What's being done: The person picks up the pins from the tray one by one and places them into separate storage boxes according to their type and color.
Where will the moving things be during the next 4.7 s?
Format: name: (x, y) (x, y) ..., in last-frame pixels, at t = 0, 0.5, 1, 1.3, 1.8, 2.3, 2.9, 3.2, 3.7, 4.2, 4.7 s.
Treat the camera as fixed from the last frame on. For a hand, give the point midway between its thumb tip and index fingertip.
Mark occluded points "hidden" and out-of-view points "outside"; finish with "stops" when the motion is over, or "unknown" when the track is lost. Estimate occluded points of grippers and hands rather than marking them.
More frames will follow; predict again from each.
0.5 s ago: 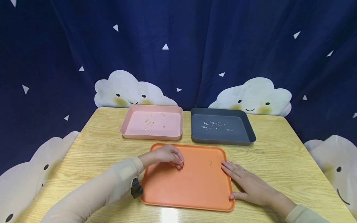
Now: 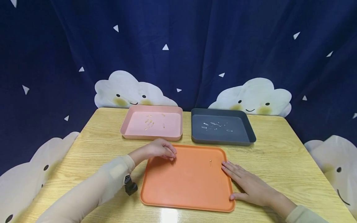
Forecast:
small gold safety pin: (175, 159) (168, 143) (166, 127) (162, 126) (156, 124) stops
left hand: (176, 155) (170, 141) (167, 127) (164, 123) (158, 123) (156, 122) (157, 120) (163, 121) (192, 140) (208, 164) (204, 165)

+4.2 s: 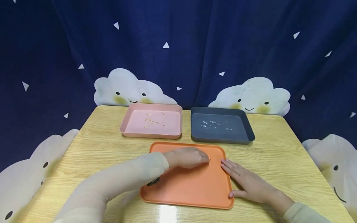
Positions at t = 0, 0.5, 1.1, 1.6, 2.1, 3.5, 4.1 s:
small gold safety pin: (210, 160) hidden hidden (183, 155) (182, 155) (169, 128) (162, 113)
left hand: (208, 162) (203, 163) (180, 159) (184, 155) (184, 152) (171, 126) (164, 113)

